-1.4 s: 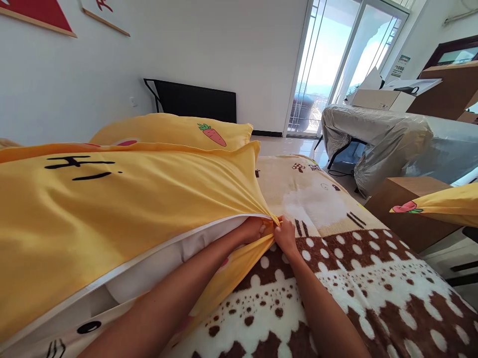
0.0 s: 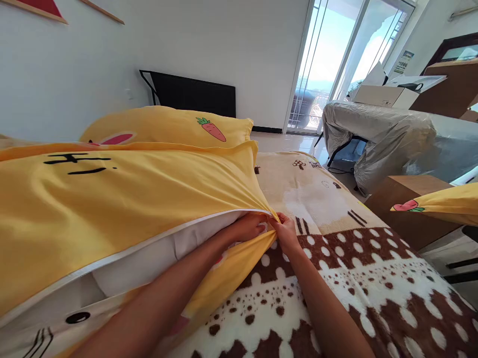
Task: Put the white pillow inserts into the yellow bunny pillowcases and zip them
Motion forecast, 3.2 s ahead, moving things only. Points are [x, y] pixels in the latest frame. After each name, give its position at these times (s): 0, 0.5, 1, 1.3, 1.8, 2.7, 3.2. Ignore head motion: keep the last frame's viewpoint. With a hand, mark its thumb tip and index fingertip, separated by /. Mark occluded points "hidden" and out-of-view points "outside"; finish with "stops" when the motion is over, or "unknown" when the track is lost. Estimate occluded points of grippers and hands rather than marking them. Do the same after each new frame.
yellow bunny pillowcase: [131, 219] [130, 217] [131, 219] [134, 218] [136, 215] [137, 216] [139, 213]
left hand: [263, 229]/[274, 224] [261, 226]/[272, 224] [267, 218]/[272, 214] [268, 219]/[272, 215] unknown

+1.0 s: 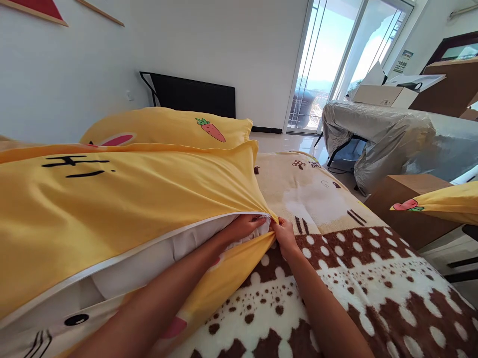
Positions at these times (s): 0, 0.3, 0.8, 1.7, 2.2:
yellow bunny pillowcase: [131, 221] [133, 219] [135, 217] [137, 217] [139, 215]

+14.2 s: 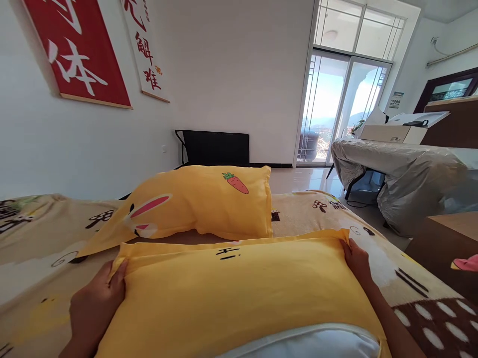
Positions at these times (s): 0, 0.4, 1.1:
yellow bunny pillowcase: [239, 298] [243, 303] [237, 348]
white pillow insert: [306, 344] [256, 313] [252, 305]
right hand: [342, 241]/[343, 248] [332, 253]/[332, 255] [355, 262]/[352, 271]

